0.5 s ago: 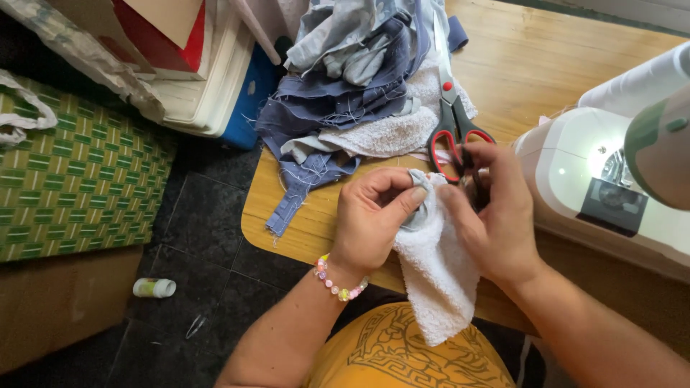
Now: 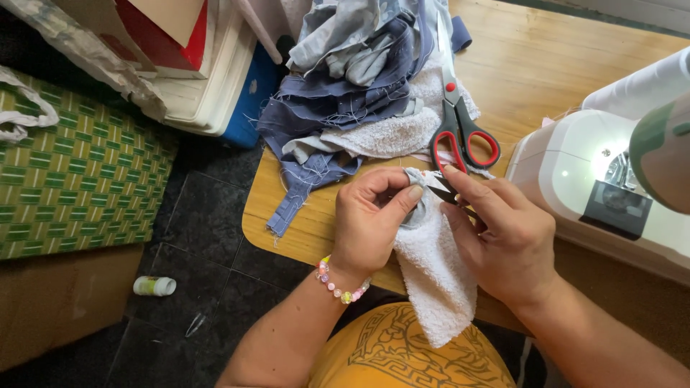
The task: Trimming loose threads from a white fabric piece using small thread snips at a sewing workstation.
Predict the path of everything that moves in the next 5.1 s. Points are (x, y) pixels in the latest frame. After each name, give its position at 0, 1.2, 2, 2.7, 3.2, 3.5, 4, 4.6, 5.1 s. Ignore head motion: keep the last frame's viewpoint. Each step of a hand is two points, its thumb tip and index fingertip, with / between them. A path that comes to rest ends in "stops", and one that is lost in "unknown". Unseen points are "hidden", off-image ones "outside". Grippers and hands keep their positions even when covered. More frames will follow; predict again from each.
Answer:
small black thread snips: (453, 196) (453, 197) (457, 193) (451, 197) (453, 199) (451, 196) (456, 195) (467, 200) (473, 202)
left hand: (418, 191)/(414, 193) (419, 191)/(414, 195) (421, 191)/(415, 194) (417, 189)/(413, 192) (417, 188)/(412, 192) (419, 191)/(415, 194) (426, 191)/(422, 192) (435, 194)/(413, 195) (421, 189)/(415, 196)
right hand: (447, 198)/(448, 173) (447, 199)/(446, 178) (452, 191)/(449, 166) (449, 199)/(446, 176) (450, 200)/(444, 175) (446, 197)/(446, 171) (426, 204)/(425, 187) (443, 194)/(451, 195) (449, 191)/(457, 193)

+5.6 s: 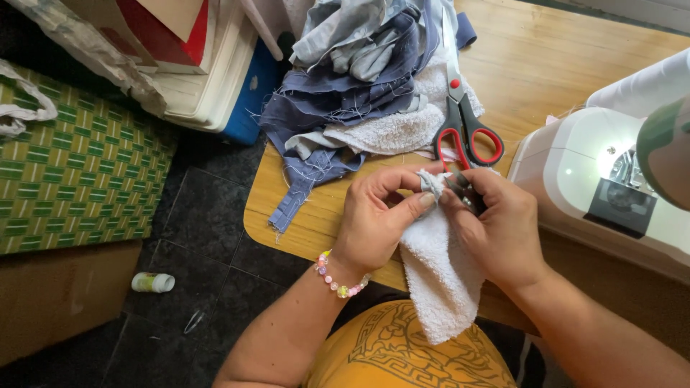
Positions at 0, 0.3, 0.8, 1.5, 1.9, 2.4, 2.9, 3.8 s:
left hand: (437, 194)/(436, 196) (420, 187)/(416, 189) (421, 185)/(414, 186) (424, 187)/(415, 186) (425, 186)/(419, 187) (423, 184)/(415, 184) (422, 186)/(417, 185) (428, 191)/(421, 189)
right hand: (444, 189)/(448, 185) (442, 195)/(450, 160) (452, 197)/(452, 167) (450, 199)/(450, 167) (453, 193)/(450, 167) (458, 191)/(460, 158) (450, 199)/(452, 167) (452, 192)/(450, 166)

